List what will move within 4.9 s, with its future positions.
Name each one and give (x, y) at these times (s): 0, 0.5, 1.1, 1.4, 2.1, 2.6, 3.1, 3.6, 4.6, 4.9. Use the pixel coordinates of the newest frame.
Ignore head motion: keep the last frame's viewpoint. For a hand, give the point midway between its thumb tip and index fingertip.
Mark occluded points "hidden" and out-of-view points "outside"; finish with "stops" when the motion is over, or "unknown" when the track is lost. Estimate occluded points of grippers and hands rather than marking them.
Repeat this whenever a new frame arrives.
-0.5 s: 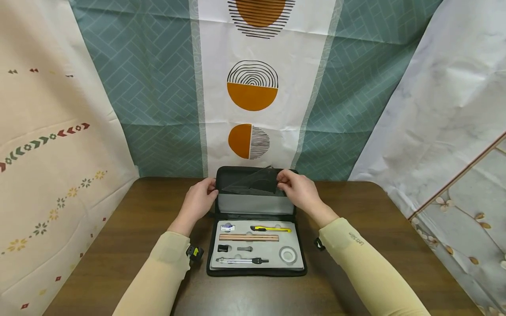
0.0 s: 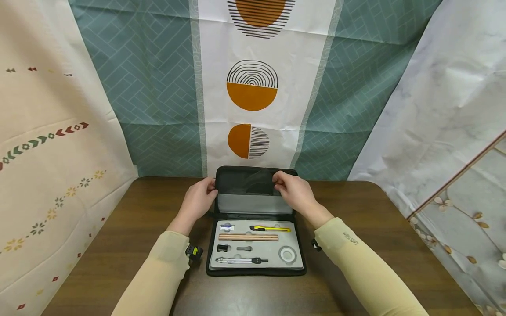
clear plastic set square: (256, 189) (256, 194) (256, 195) (256, 196) (257, 199) (259, 204) hidden hidden hidden hidden
black zippered drafting kit case: (256, 223) (256, 223) (256, 223) (256, 223) (256, 224) (257, 229) (258, 239) stops
left hand: (213, 187) (214, 188) (214, 188) (213, 187) (215, 184) (218, 192) (221, 210) (231, 245) (256, 267) (267, 263)
right hand: (272, 184) (268, 190) (269, 192) (269, 195) (275, 199) (291, 216) (307, 227) (309, 228) (285, 243) (285, 244)

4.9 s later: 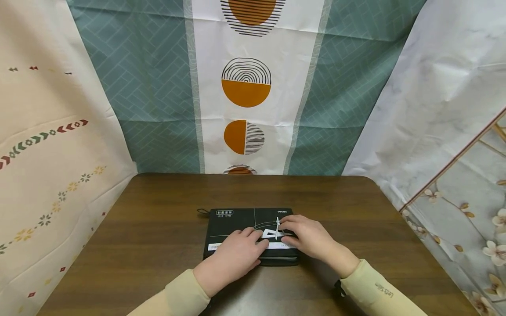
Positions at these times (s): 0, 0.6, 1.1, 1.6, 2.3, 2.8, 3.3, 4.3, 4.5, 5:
right hand: (278, 236) (281, 233) (291, 209) (288, 209) (291, 212) (294, 216) stops

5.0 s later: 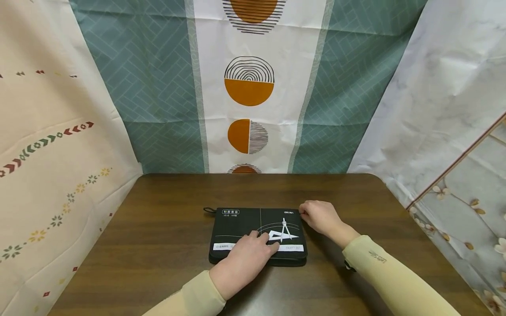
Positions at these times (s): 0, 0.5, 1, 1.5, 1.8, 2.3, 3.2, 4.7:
right hand: (301, 217) (304, 222) (305, 226) (304, 227) (306, 230) (307, 232) (304, 230) (309, 260)

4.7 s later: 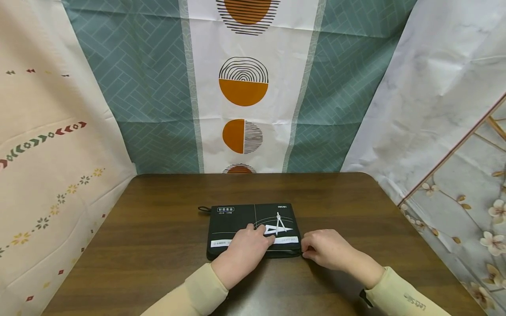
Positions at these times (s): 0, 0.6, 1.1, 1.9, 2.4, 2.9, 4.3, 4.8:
left hand: (264, 243) (262, 243) (261, 247) (260, 265) (262, 261) stops
right hand: (304, 257) (302, 250) (302, 231) (297, 211) (292, 204) (283, 200) (273, 198) (274, 203)

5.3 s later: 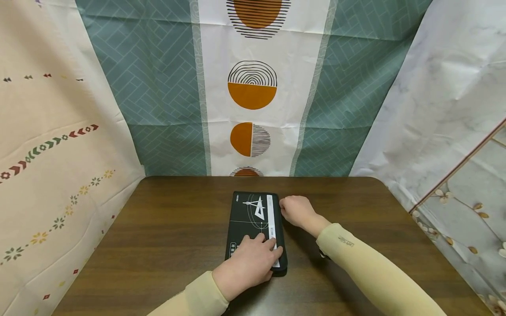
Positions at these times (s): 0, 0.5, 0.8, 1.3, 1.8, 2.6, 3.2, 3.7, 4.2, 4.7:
black zippered drafting kit case: (256, 232) (255, 232) (255, 232) (255, 232) (255, 232) (255, 232) (256, 232) (256, 232) (251, 228) (245, 230)
right hand: (281, 211) (281, 220) (282, 225) (284, 235) (284, 246) (287, 260) (289, 272) (290, 264) (296, 245) (295, 228)

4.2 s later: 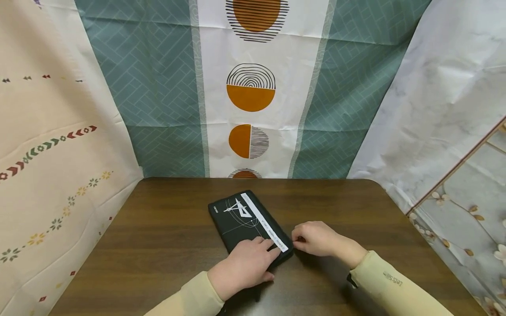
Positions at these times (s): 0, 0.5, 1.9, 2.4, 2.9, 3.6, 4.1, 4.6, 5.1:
black zippered drafting kit case: (249, 230) (243, 232) (236, 236) stops
right hand: (294, 247) (293, 230) (280, 215) (285, 221) (285, 227) (284, 234) (284, 239) (284, 245) (286, 252)

